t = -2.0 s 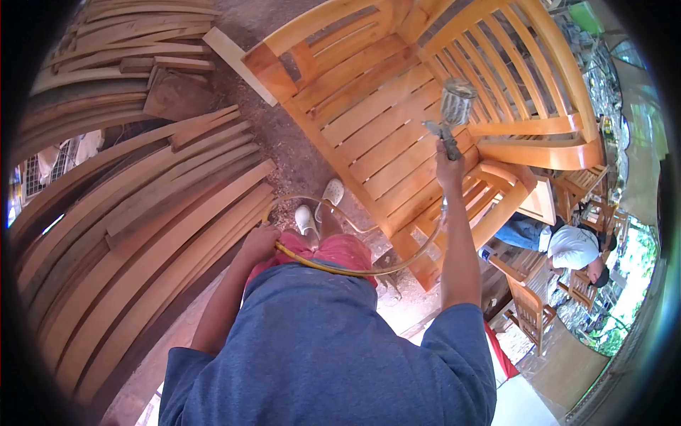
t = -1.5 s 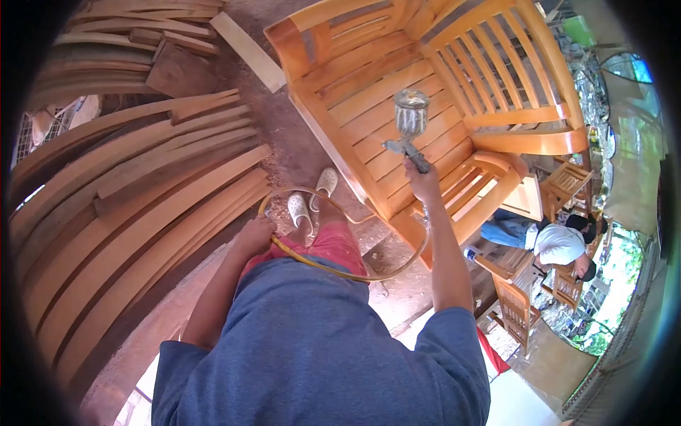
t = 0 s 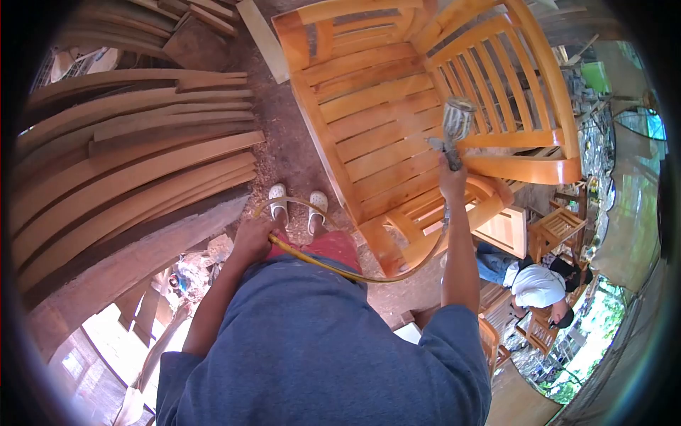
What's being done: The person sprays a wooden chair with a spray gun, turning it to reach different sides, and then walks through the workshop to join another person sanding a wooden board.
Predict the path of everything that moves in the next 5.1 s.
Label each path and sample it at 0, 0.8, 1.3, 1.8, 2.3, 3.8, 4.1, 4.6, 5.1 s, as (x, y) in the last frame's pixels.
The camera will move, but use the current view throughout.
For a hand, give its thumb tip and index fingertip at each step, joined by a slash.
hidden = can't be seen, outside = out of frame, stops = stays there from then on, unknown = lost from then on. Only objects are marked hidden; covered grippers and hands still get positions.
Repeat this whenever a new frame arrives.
metal spray gun with cup: (453, 133) (453, 155) (494, 160) (476, 181) (419, 214) (489, 210) (463, 223) (431, 241) (484, 230)
yellow air hose: (319, 264) (320, 269) (330, 270) (328, 280) (301, 296) (317, 290) (315, 298) (312, 303) (316, 298)
left hand: (272, 235)/(272, 235) (278, 232)/(277, 230) (287, 238)/(289, 238) (290, 249)/(290, 247) (269, 259)/(266, 257) (282, 262)/(278, 263) stops
right hand: (442, 155)/(442, 157) (439, 180)/(439, 183) (476, 177)/(476, 178) (458, 202)/(458, 203) (406, 242)/(406, 241) (469, 221)/(468, 224) (443, 242)/(443, 242) (418, 266)/(417, 269) (463, 242)/(463, 243)

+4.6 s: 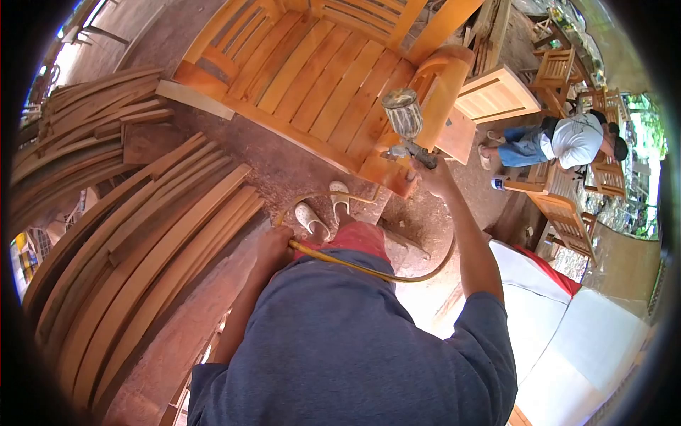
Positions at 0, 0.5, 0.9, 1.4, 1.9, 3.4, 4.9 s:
metal spray gun with cup: (405, 130) (452, 88) (467, 67) (431, 104) (406, 138) (464, 204) (565, 325)
yellow air hose: (338, 261) (340, 254) (341, 249) (338, 257) (328, 268) (316, 275) (546, 341)
left hand: (295, 240)/(290, 242) (293, 238)/(287, 241) (294, 239)/(287, 244) (293, 239)/(286, 242) (288, 243)/(280, 247) (293, 248)/(290, 245) (605, 277)/(608, 270)
right hand: (411, 161)/(415, 166) (442, 112)/(445, 115) (451, 89)/(457, 95) (427, 132)/(433, 140) (407, 171)/(414, 174) (441, 248)/(449, 242) (549, 341)/(542, 327)

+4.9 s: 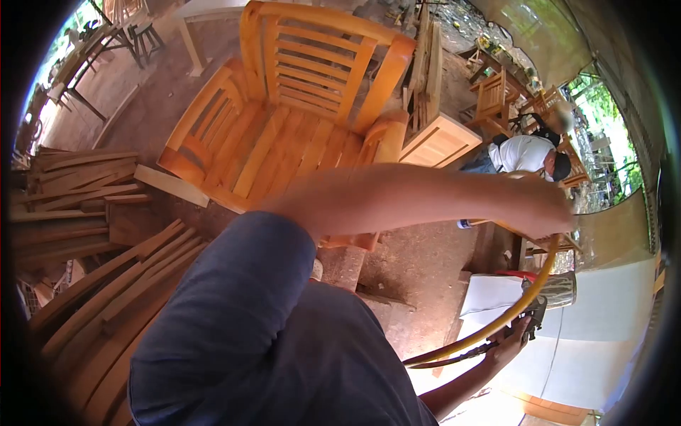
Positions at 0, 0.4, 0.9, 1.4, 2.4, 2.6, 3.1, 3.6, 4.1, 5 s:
metal spray gun with cup: (543, 298) (548, 286) (543, 272) (554, 285) (438, 134) (435, 135) (478, 107) (435, 111) (411, 123) (485, 106)
yellow air hose: (516, 309) (520, 251) (481, 296) (394, 297) (381, 295) (389, 301) (380, 304) (380, 303) (379, 301) (386, 295)
left hand: (545, 237)/(545, 231) (571, 170)/(555, 138) (547, 259)/(538, 239) (465, 264)/(456, 257) (347, 278)/(343, 279) (355, 284)/(350, 284) (354, 281)/(349, 280) (351, 289)/(345, 292) (351, 297)/(346, 299) (359, 283)/(353, 287)
right hand: (532, 317)/(522, 311) (539, 299)/(531, 285) (528, 292)/(510, 285) (531, 307)/(513, 297) (435, 160)/(432, 163) (433, 161)/(432, 159) (471, 133)/(474, 121) (432, 136)/(433, 127) (410, 146)/(410, 138) (476, 131)/(474, 128)

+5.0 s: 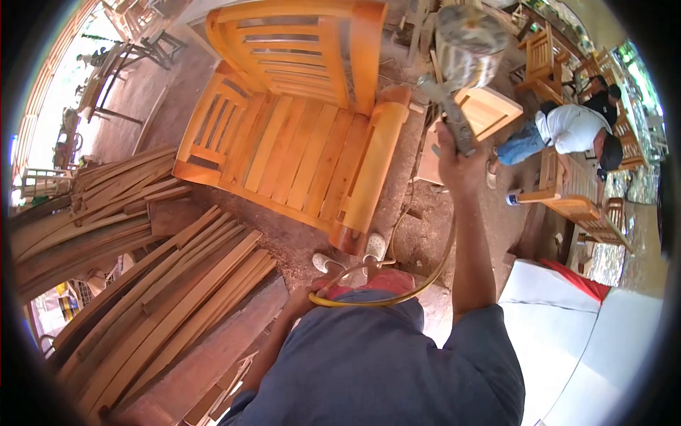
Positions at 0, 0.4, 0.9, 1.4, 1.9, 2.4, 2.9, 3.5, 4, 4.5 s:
metal spray gun with cup: (458, 83) (474, 134) (423, 236) (471, 128) (415, 164) (383, 156) (421, 89) (497, 274) (518, 327) (560, 358)
yellow air hose: (356, 305) (367, 309) (377, 314) (390, 321) (386, 336) (383, 333) (383, 319) (388, 346) outside (475, 412)
left hand: (326, 291)/(325, 292) (345, 289)/(343, 287) (364, 296)/(355, 298) (353, 299)/(346, 301) (350, 307)/(345, 307) (348, 309)/(341, 310) (346, 307)/(342, 309) (408, 301)/(396, 294) outside/(446, 405) (457, 348)/(474, 323)
right hand: (439, 127)/(444, 121) (467, 173)/(471, 159) (439, 269)/(440, 249) (468, 164)/(473, 157) (426, 203)/(430, 195) (398, 189)/(405, 186) (422, 121)/(436, 116) (477, 301)/(477, 297) (476, 347)/(483, 340) (502, 363)/(509, 357)

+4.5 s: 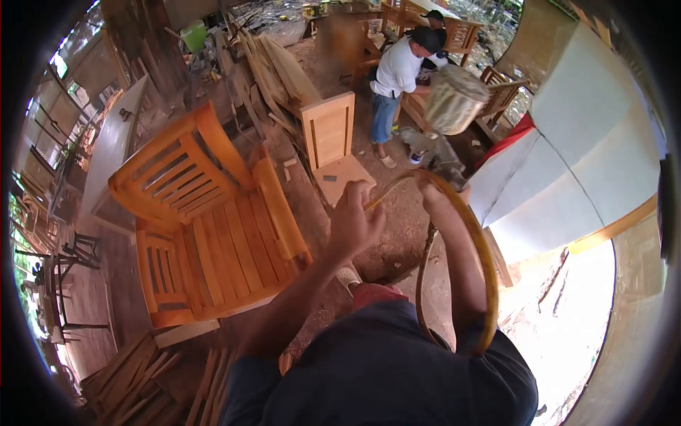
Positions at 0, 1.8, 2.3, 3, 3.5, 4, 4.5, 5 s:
metal spray gun with cup: (447, 128) hidden hidden (104, 252) (78, 270) (70, 249) (69, 211) (76, 226)
yellow air hose: (477, 234) hidden hidden (71, 331) (73, 323) (77, 321) (76, 265) (101, 231)

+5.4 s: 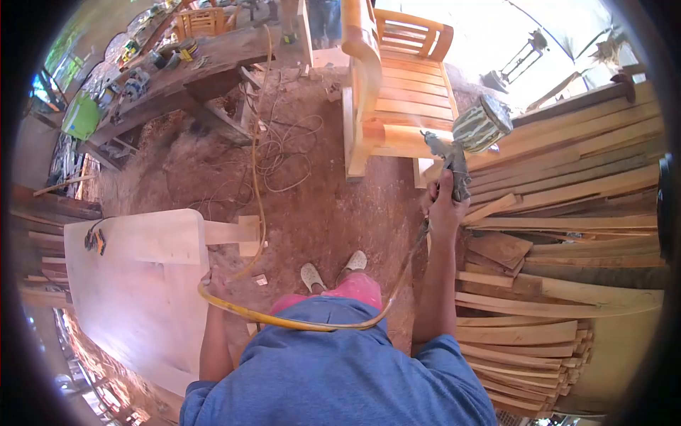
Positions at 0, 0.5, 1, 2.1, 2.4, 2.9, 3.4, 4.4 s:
metal spray gun with cup: (464, 145) (454, 154) (475, 122) (477, 135) (524, 165) (500, 218) (428, 217) (448, 222)
yellow air hose: (271, 319) (269, 311) (250, 287) (273, 264) (303, 271) (325, 286) (316, 311) (335, 266)
left hand: (215, 266)/(219, 280) (226, 247)/(229, 261) (241, 208)/(239, 221) (249, 200)/(241, 211) (263, 209)/(255, 222) (282, 233)/(274, 248) (298, 239)/(292, 252) (331, 209)/(330, 217)
right hand: (447, 170)/(437, 188) (442, 167)/(437, 179) (454, 150)/(441, 160) (463, 150)/(464, 162) (508, 176)/(506, 183) (481, 231)/(479, 232) (418, 244)/(423, 234) (432, 227)/(434, 222)

